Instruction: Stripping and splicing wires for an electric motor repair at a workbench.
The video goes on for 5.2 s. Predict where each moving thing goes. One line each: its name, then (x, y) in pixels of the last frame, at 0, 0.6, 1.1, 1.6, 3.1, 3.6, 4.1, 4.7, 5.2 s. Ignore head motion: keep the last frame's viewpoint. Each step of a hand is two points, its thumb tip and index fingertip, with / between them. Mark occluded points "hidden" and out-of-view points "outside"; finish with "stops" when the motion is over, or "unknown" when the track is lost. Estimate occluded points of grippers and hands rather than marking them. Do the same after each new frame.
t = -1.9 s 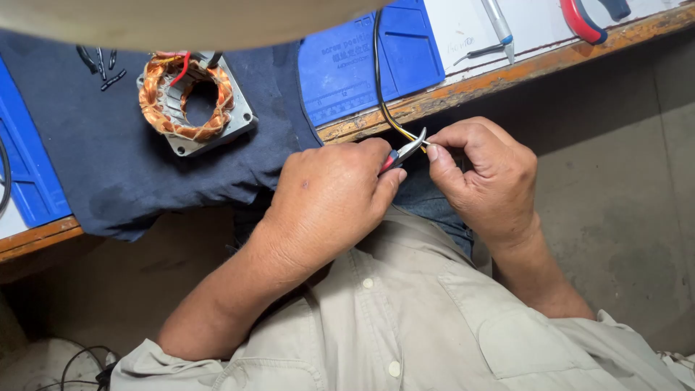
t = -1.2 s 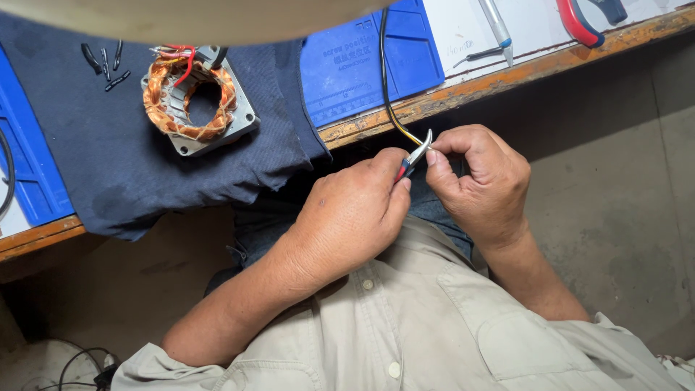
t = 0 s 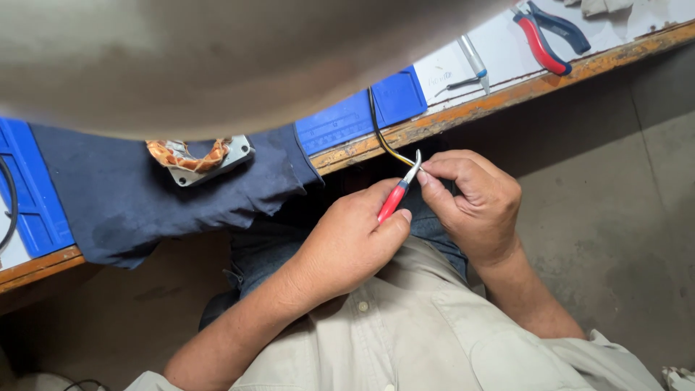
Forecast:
bent-nose pliers with red and blue handles: (399, 191) (401, 191) (403, 190) (396, 194) (388, 202) (392, 201) (393, 201) (394, 199) (387, 196)
side cutters with red and blue handles: (545, 35) (545, 35) (540, 18) (451, 214) (436, 206) (426, 214) (429, 214) (430, 212) (441, 295)
black cable with colored inner wires: (377, 128) (378, 122) (380, 110) (375, 119) (378, 126) (380, 126) (378, 127) (377, 122) (382, 117)
left hand: (408, 214)/(411, 192) (411, 210)/(417, 173) (409, 204)/(427, 210) (406, 205)/(409, 230) (393, 214)/(385, 245) (392, 215)/(388, 244) (396, 211)/(396, 242) (397, 210)/(398, 239) (390, 197)/(402, 216)
right hand: (418, 169)/(423, 170) (425, 169)/(427, 169) (529, 35)/outside (460, 220)/(430, 206) (432, 210)/(427, 222) (432, 212)/(415, 231) (435, 212)/(415, 231) (432, 214)/(414, 227) (441, 300)/(411, 285)

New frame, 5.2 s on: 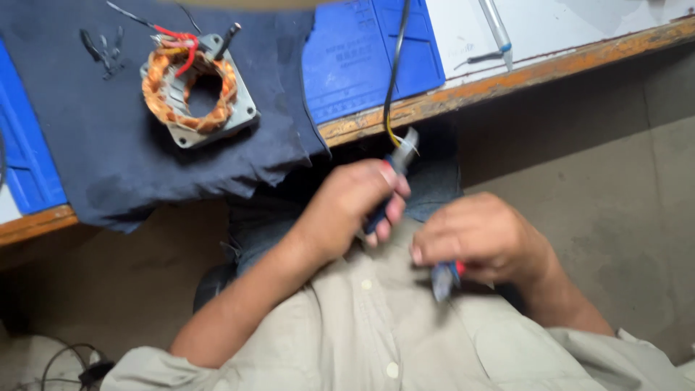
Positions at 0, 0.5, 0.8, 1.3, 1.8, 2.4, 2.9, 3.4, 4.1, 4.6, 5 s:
bent-nose pliers with red and blue handles: (391, 174) (392, 174) (395, 180) (372, 196) (373, 193) (372, 192) (388, 166) (386, 162) (389, 183) (390, 182) (390, 176)
side cutters with red and blue handles: (447, 274) (468, 168) (465, 154) (471, 149) (458, 135) (456, 129) (455, 143) (462, 140) (459, 149) (477, 139) (476, 164)
left hand: (394, 175)/(405, 195) (401, 190)/(405, 204) (406, 198)/(408, 192) (381, 214)/(394, 195) (380, 207)/(387, 182) (390, 208)/(393, 177) (409, 189)/(416, 156) (403, 177)/(411, 158) (389, 197)/(392, 167) (393, 199)/(399, 173) (393, 193)/(404, 171)
right hand: (442, 281)/(411, 265) (419, 175)/(444, 155) (427, 145)/(441, 139) (429, 160)/(448, 139) (422, 155)/(432, 135) (422, 153)/(430, 130) (419, 167)/(433, 141) (420, 159)/(441, 137) (419, 161)/(443, 143) (436, 145)/(455, 133) (427, 166)/(460, 149)

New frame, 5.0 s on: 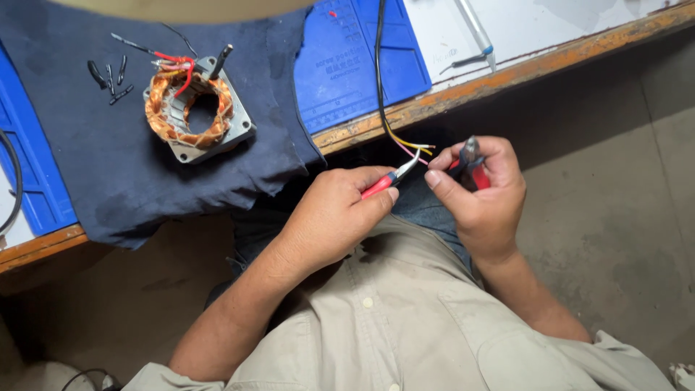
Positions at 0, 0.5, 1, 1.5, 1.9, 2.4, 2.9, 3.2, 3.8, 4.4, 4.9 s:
side cutters with red and blue handles: (471, 164) (474, 169) (469, 169) (465, 173) (445, 194) (436, 198) (430, 197) (441, 189) (432, 185) (456, 177) (459, 170)
left hand: (392, 196)/(402, 174) (404, 198)/(411, 173) (398, 195)/(410, 183) (404, 194)/(404, 199) (408, 185)/(400, 213) (403, 181)/(394, 212) (403, 178)/(396, 212) (403, 179)/(396, 214) (395, 183)/(399, 210) (391, 181)/(395, 209) (395, 197)/(393, 191)
right hand: (423, 169)/(454, 151) (428, 159)/(457, 151) (429, 160)/(454, 154) (429, 162)/(453, 156) (445, 207)/(422, 193) (446, 198)/(410, 208) (442, 192)/(411, 212) (445, 186)/(426, 196) (411, 201)/(413, 184) (421, 185)/(432, 166) (419, 178)/(437, 159)

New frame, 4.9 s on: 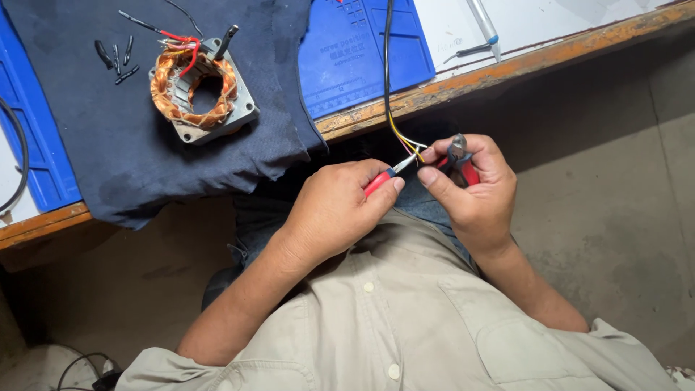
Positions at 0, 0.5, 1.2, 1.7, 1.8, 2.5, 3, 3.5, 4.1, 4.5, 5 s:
bent-nose pliers with red and blue handles: (387, 176) (374, 193) (386, 178) (389, 167) (389, 167) (385, 171) (384, 170) (388, 174) (392, 170) (381, 164) (375, 164)
side cutters with red and blue handles: (460, 159) (458, 147) (452, 158) (459, 159) (466, 153) (431, 191) (428, 192) (448, 177) (433, 174) (459, 208) (565, 57)
black cable with colored inner wires: (387, 87) (387, 86) (389, 91) (391, 92) (391, 92) (392, 90) (391, 93) (400, 94) (388, 89) (374, 86) (375, 83)
left hand: (397, 184)/(394, 179) (377, 210)/(395, 182) (386, 186)/(379, 186) (393, 179)/(377, 193) (397, 180)/(378, 198) (397, 189)/(386, 209) (394, 189)/(382, 206) (398, 188)/(381, 210) (398, 170)/(395, 201) (386, 164)/(386, 195) (387, 172)/(358, 192)
right hand: (420, 166)/(439, 147) (423, 151)/(442, 136) (421, 157)/(442, 142) (421, 154)/(448, 145) (429, 152)/(453, 143) (440, 196)/(408, 199) (439, 196)/(402, 199) (443, 187)/(429, 191) (410, 181)/(408, 181) (441, 227)/(427, 204) (543, 54)/(560, 48)

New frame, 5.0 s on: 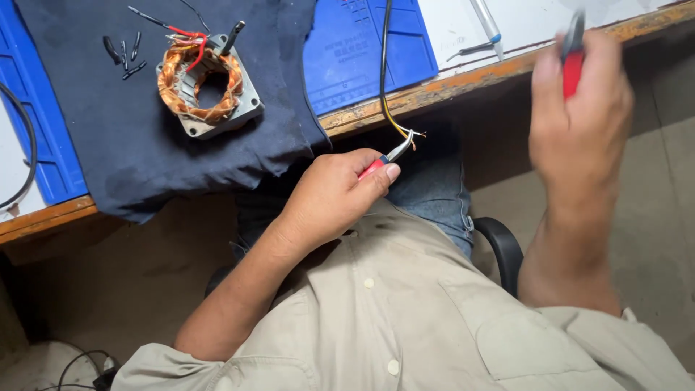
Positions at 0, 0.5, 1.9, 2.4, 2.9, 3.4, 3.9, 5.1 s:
bent-nose pliers with red and blue handles: (381, 162) (371, 181) (110, 132) stops
side cutters with red and blue handles: (572, 56) outside outside stops
black cable with colored inner wires: (382, 81) (383, 77) (385, 74) (384, 73) (390, 76) (398, 77) (391, 75) (416, 71)
left hand: (394, 170)/(364, 190) (377, 192)/(380, 181) (400, 132)/(406, 127) (394, 133)/(404, 132) (402, 135)/(407, 129) (404, 138)/(407, 137) (394, 139)/(403, 143) (398, 133)/(409, 131)
right hand: (551, 53)/(567, 47) outside (424, 136)/(424, 136) (413, 144)/(418, 145) (421, 139)/(413, 142) (416, 154)/(419, 137) (432, 134)/(427, 139) (446, 129)/(442, 137)

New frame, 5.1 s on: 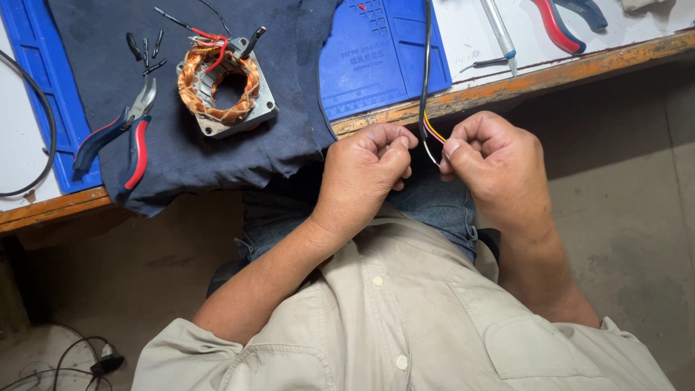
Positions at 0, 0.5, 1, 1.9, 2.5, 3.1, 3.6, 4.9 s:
black cable with colored inner wires: (425, 85) (421, 84) (421, 82) (414, 82) (415, 81) (420, 81) (420, 80) (419, 67)
left hand: (404, 144)/(414, 143) (416, 141)/(425, 141) (419, 139)/(428, 135) (413, 139)/(424, 137) (409, 140)/(419, 144) (413, 141)/(418, 143) (416, 141)/(417, 146) (410, 142)/(417, 139)
right hand: (451, 143)/(447, 150) (450, 142)/(446, 150) (448, 144)/(444, 151) (450, 138)/(447, 145) (451, 135)/(449, 138) (425, 139)/(422, 141) (429, 139)/(424, 147) (430, 158)/(418, 173)

